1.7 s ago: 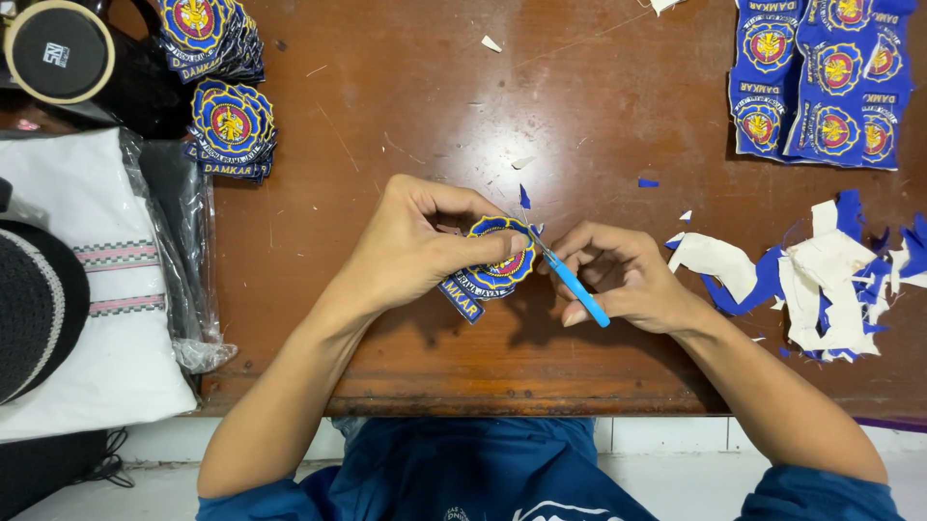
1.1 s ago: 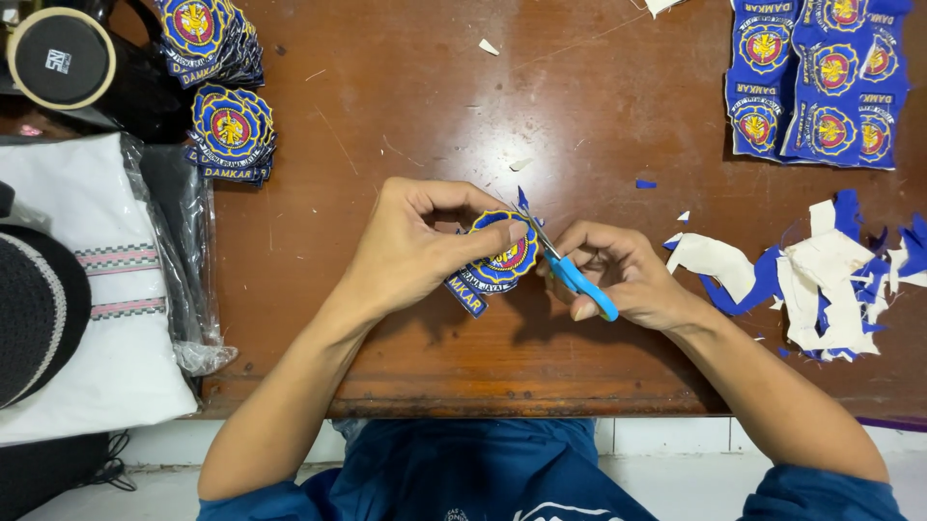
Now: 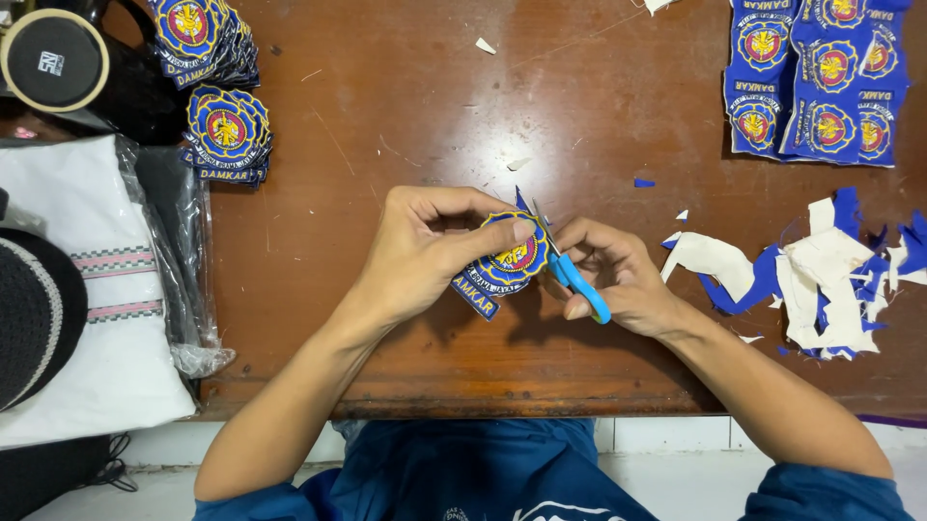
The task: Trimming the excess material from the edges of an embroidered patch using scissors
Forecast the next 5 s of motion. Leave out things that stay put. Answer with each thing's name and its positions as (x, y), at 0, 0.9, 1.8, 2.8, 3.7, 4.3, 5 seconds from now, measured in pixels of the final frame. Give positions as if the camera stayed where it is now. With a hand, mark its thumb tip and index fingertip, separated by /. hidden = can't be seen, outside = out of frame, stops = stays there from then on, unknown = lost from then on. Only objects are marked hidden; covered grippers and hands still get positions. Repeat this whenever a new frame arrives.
embroidered DAMKAR patch: (504, 259) (509, 254) (507, 248) (507, 197) (499, 213) (502, 234) (507, 238)
blue-handled scissors: (562, 262) (563, 258) (577, 224) (600, 190) (571, 225) (563, 251) (564, 249)
left hand: (542, 236)/(538, 219) (541, 229)/(536, 216) (543, 231)/(535, 215) (517, 195)/(507, 151) (520, 196)/(512, 162) (534, 213)/(523, 183) (532, 211)/(521, 184)
right hand: (562, 314)/(549, 262) (559, 305)/(549, 253) (569, 266)/(565, 228) (562, 227)/(583, 193) (563, 266)/(566, 221) (558, 299)/(551, 243) (558, 298)/(554, 240)

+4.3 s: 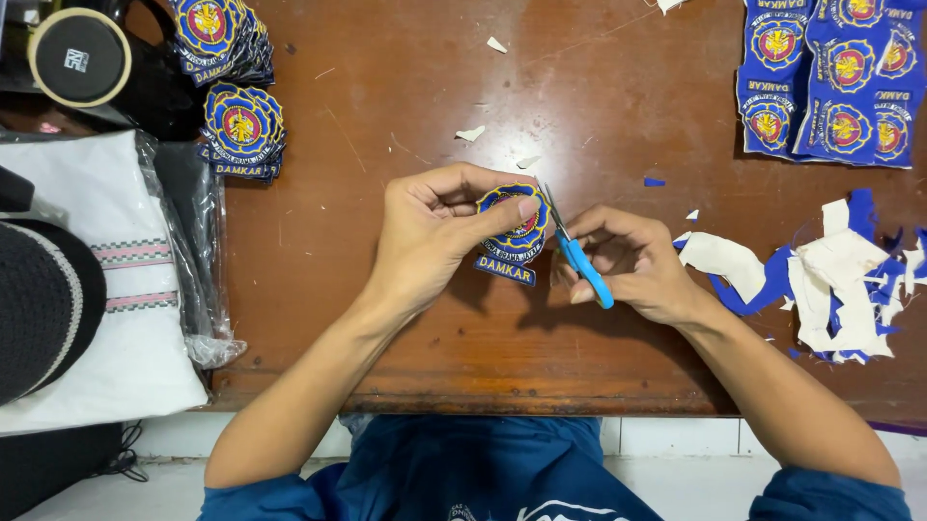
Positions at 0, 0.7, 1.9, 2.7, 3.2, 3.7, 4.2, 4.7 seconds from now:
embroidered DAMKAR patch: (511, 230) (517, 233) (508, 231) (489, 218) stops
left hand: (544, 209)/(533, 179) (542, 207)/(531, 180) (539, 206)/(527, 179) (517, 197)/(504, 163) stops
right hand: (567, 296)/(560, 240) (567, 295)/(563, 238) (558, 283)/(563, 236) (556, 276)/(565, 225) (554, 276)/(564, 226) (559, 280)/(565, 228) stops

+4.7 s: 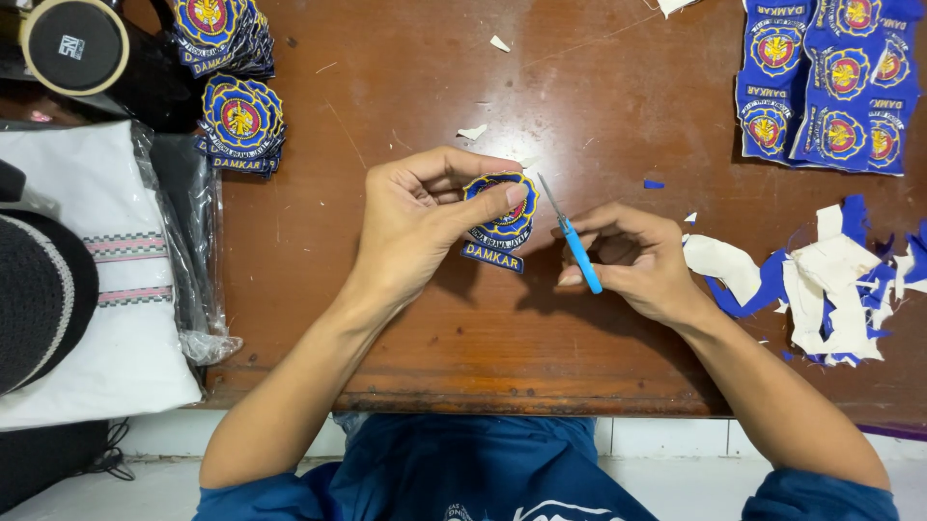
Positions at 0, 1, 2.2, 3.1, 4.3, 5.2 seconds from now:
embroidered DAMKAR patch: (498, 219) (497, 217) (500, 208) (556, 223) (565, 218) (557, 224)
blue-handled scissors: (572, 237) (593, 219) (574, 241) (605, 191) (615, 211) (602, 215)
left hand: (528, 194)/(516, 164) (527, 197)/(515, 161) (522, 191)/(509, 153) (550, 199)/(546, 177) (570, 210)/(568, 181) (563, 206)/(555, 200)
right hand: (561, 281)/(567, 231) (574, 260)/(582, 212) (561, 293)/(565, 234) (576, 225)/(604, 183) (581, 237)/(620, 193) (580, 240)/(613, 195)

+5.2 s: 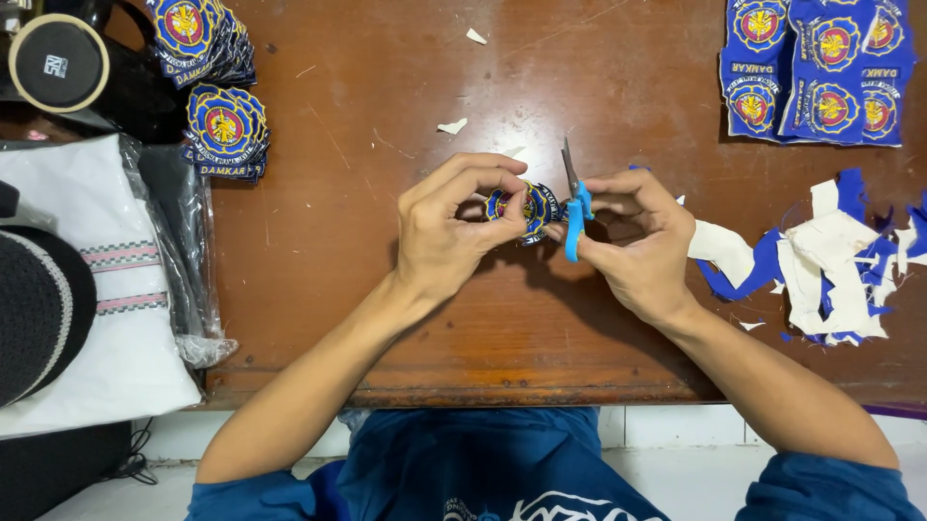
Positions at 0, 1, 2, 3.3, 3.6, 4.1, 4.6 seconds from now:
embroidered DAMKAR patch: (530, 213) (498, 189) (497, 189) (511, 185) (514, 185) (549, 195) (535, 205)
blue-handled scissors: (578, 203) (548, 229) (551, 227) (552, 226) (612, 191) (606, 182) (578, 208)
left hand: (531, 195)/(522, 189) (491, 164)/(487, 165) (489, 162)/(484, 163) (493, 159)/(490, 151) (494, 163)/(491, 153) (534, 188)/(534, 170) (530, 200)/(530, 184)
right hand: (558, 229)/(588, 182) (560, 263)/(554, 258) (556, 260)/(551, 248) (577, 243)/(540, 254) (578, 229)/(601, 193) (573, 204)/(619, 173) (587, 221)/(602, 196)

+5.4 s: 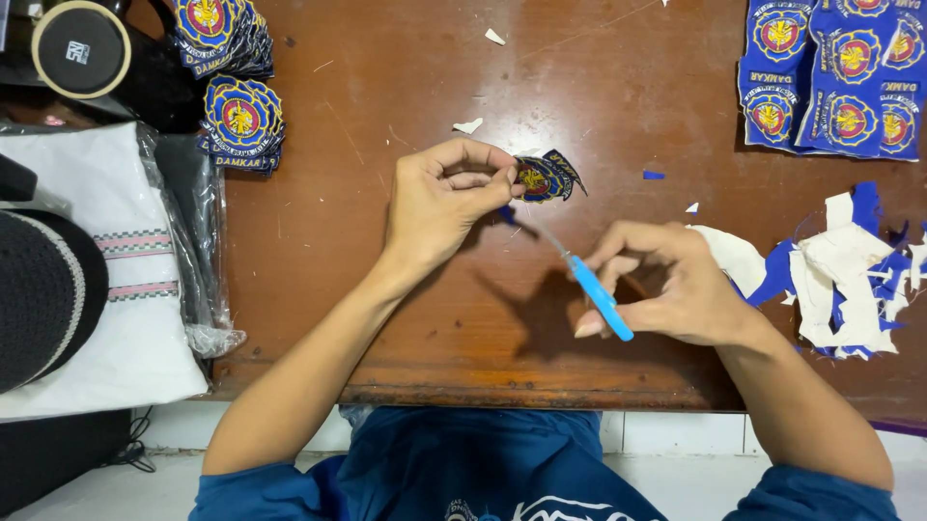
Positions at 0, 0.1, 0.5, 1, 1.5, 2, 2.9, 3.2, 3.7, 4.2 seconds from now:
embroidered DAMKAR patch: (546, 177) (545, 175) (547, 178) (549, 179) (547, 176) (568, 195) (580, 186) (593, 175) (570, 201) (561, 211)
blue-handled scissors: (582, 272) (569, 268) (566, 236) (569, 234) (569, 233) (642, 171) (660, 149) (678, 143) (648, 164) (628, 188)
left hand: (524, 176)/(516, 160) (520, 178)/(510, 162) (521, 182)/(509, 166) (524, 185)/(512, 168) (524, 184)/(514, 167) (547, 215)/(540, 203) (533, 183)/(531, 180) (523, 193)/(521, 214) (549, 206)/(547, 154) (554, 209)/(555, 186)
right hand: (579, 330)/(585, 284) (572, 322)/(574, 291) (570, 269)/(574, 265) (573, 266)/(577, 263) (571, 268)/(576, 258) (594, 210)/(643, 179) (618, 177)/(654, 156) (629, 166)/(668, 148) (602, 192)/(641, 168) (588, 211)/(634, 175)

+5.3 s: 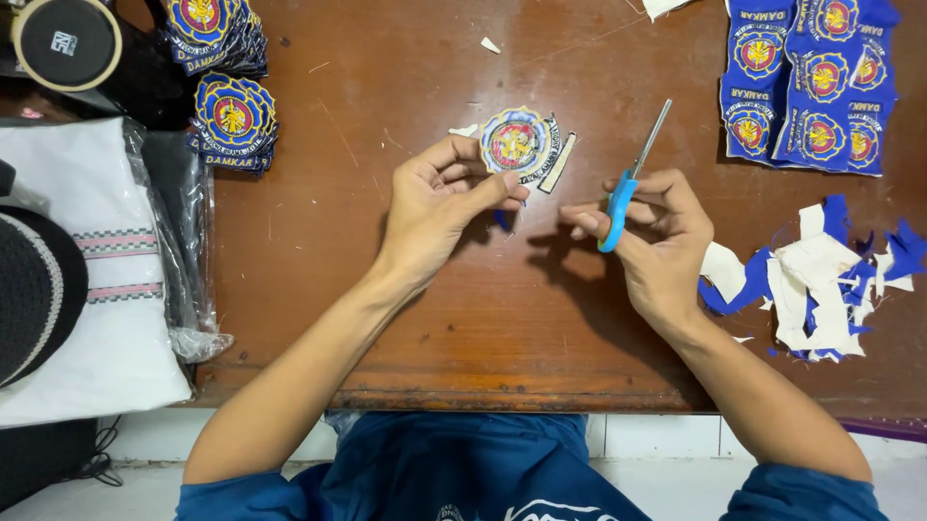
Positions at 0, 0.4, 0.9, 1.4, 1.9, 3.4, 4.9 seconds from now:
embroidered DAMKAR patch: (524, 149) (555, 192) (539, 188) (552, 205) (560, 200) (537, 199) (528, 191)
blue-handled scissors: (626, 187) (634, 184) (634, 183) (616, 201) (623, 197) (626, 180) (590, 218)
left hand: (521, 177)/(507, 160) (557, 219)/(535, 208) (540, 208)/(525, 178) (564, 219)/(573, 175) (560, 205)/(560, 183) (542, 190)/(537, 187) (527, 185)/(525, 182)
right hand: (580, 215)/(610, 187) (590, 208)/(627, 184) (586, 213)/(621, 180) (576, 223)/(616, 192) (579, 217)/(616, 189) (588, 214)/(618, 188) (585, 250)/(588, 241)

